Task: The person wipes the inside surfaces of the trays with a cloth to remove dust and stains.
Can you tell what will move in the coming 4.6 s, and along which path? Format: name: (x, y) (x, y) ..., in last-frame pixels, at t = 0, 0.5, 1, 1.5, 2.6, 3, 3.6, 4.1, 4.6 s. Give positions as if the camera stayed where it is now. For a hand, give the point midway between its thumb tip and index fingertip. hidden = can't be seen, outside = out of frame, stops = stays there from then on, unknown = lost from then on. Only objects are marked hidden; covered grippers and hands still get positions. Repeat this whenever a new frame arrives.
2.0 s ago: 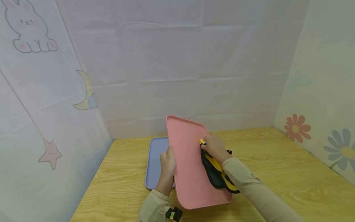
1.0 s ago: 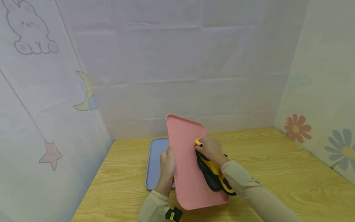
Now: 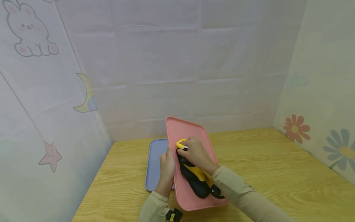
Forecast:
yellow and black cloth: (197, 172) (194, 174) (194, 174) (194, 174) (212, 173) (216, 175) (212, 176) (203, 176) (195, 179)
right hand: (182, 150) (177, 152) (176, 152) (176, 153) (199, 152) (206, 152) (202, 153) (191, 154) (183, 157)

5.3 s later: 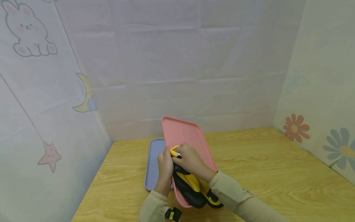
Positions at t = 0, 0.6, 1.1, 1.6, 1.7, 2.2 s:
yellow and black cloth: (192, 181) (198, 178) (209, 177) (214, 179) (214, 179) (207, 181)
right hand: (176, 158) (184, 156) (196, 154) (203, 154) (202, 154) (194, 157)

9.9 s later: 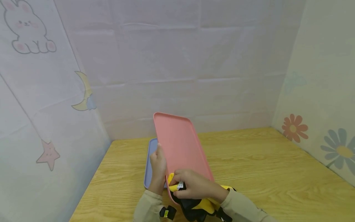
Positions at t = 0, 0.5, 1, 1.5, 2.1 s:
yellow and black cloth: (200, 199) (203, 199) (210, 197) (218, 194) (227, 196)
right hand: (175, 191) (178, 196) (188, 194) (200, 183) (209, 178)

